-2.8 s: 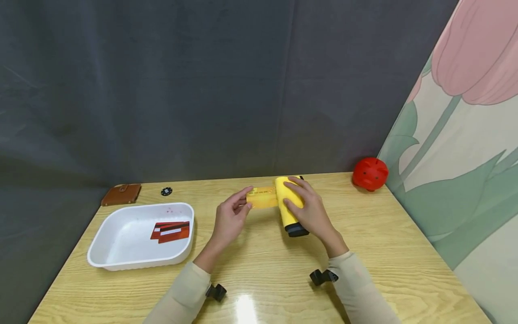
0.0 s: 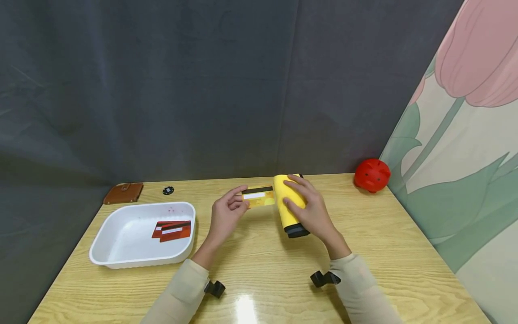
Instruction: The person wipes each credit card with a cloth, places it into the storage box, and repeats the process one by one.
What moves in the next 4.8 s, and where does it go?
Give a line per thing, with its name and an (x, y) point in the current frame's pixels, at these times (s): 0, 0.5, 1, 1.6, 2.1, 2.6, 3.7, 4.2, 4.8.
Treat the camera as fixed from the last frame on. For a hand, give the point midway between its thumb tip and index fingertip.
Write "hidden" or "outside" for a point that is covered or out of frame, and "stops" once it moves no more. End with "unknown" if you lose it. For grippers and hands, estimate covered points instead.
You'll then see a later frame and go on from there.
folded yellow and dark gray cloth: (290, 205) (278, 213) (274, 216) (294, 206) (306, 199) stops
yellow credit card: (258, 197) (255, 198) (251, 199) (265, 200) (235, 186) (182, 199) (178, 219) (177, 221) (175, 233)
left hand: (254, 195) (259, 197) (261, 198) (263, 198) (232, 186) (177, 198) (174, 214) (174, 215) (169, 217)
right hand: (289, 192) (274, 201) (270, 205) (292, 191) (306, 185) stops

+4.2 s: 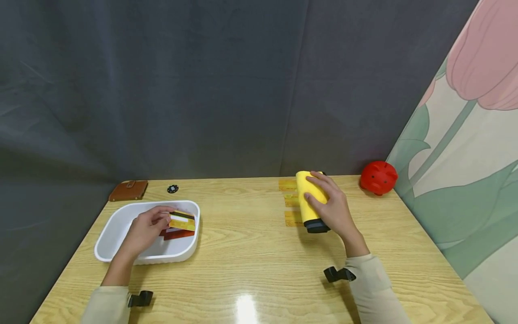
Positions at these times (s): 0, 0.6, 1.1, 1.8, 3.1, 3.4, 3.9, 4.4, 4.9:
folded yellow and dark gray cloth: (312, 202) (313, 201) (322, 197) (341, 195) (349, 194) (349, 194) (343, 195) (321, 199) (296, 209)
yellow credit card: (182, 221) (180, 234) stops
yellow credit card: (295, 219) (295, 219) (295, 219) (295, 219) (299, 219) (294, 214) (272, 198) (265, 195) (267, 196)
left hand: (178, 214) (173, 216) (207, 211) (290, 214) (295, 221) (289, 210) (268, 197) stops
right hand: (311, 187) (313, 186) (322, 183) (343, 179) (354, 177) (353, 177) (346, 178) (322, 183) (294, 195)

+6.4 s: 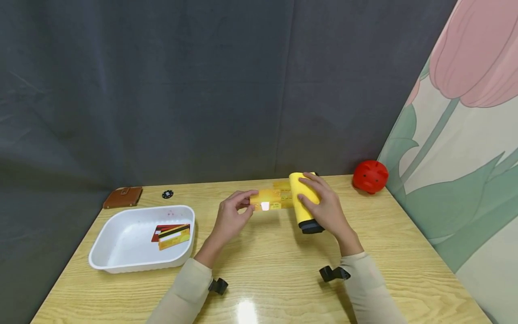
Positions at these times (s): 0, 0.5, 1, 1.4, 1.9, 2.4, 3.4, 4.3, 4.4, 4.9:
folded yellow and dark gray cloth: (306, 202) (312, 200) (314, 199) (314, 199) (314, 199) (313, 200) (285, 212) (294, 207) (301, 204) (315, 197)
yellow credit card: (265, 200) (264, 198) (263, 196) (259, 195) (257, 195) (257, 192) (259, 195) (265, 196) (267, 196) (263, 192)
left hand: (263, 199) (258, 199) (255, 197) (253, 197) (250, 190) (254, 192) (261, 197) (264, 197) (263, 197) (259, 195)

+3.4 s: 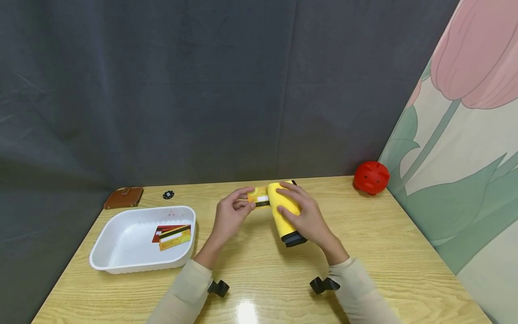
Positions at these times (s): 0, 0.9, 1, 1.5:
folded yellow and dark gray cloth: (286, 213) (295, 208) (302, 205) (316, 198)
right hand: (282, 200) (292, 194) (300, 191) (315, 184)

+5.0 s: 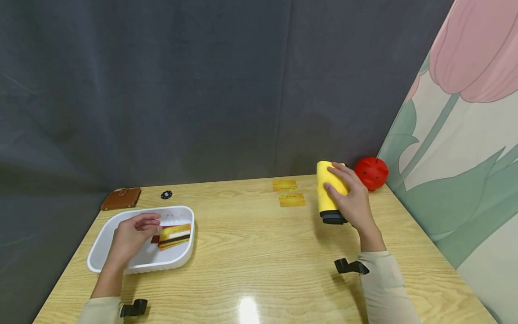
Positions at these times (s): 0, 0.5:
left hand: (166, 222) (199, 206)

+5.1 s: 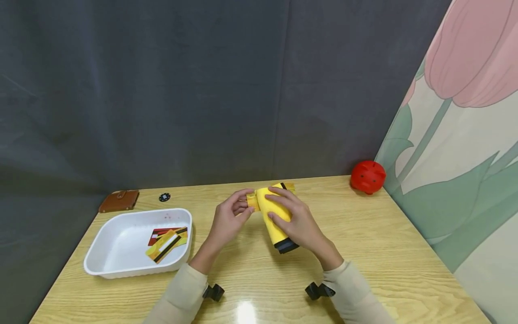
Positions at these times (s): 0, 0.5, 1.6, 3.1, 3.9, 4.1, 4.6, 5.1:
folded yellow and dark gray cloth: (277, 218) (275, 219) (313, 200) (314, 200) (301, 205) (291, 210) (276, 220) (272, 222)
yellow credit card: (253, 202) (251, 203) (267, 208) (254, 197) (257, 196) (258, 197) (252, 201) (250, 203)
left hand: (260, 200) (261, 200) (263, 211) (247, 194) (253, 197) (254, 199) (258, 201) (259, 201)
right hand: (272, 206) (271, 208) (313, 185) (315, 185) (300, 190) (289, 196) (271, 208) (267, 210)

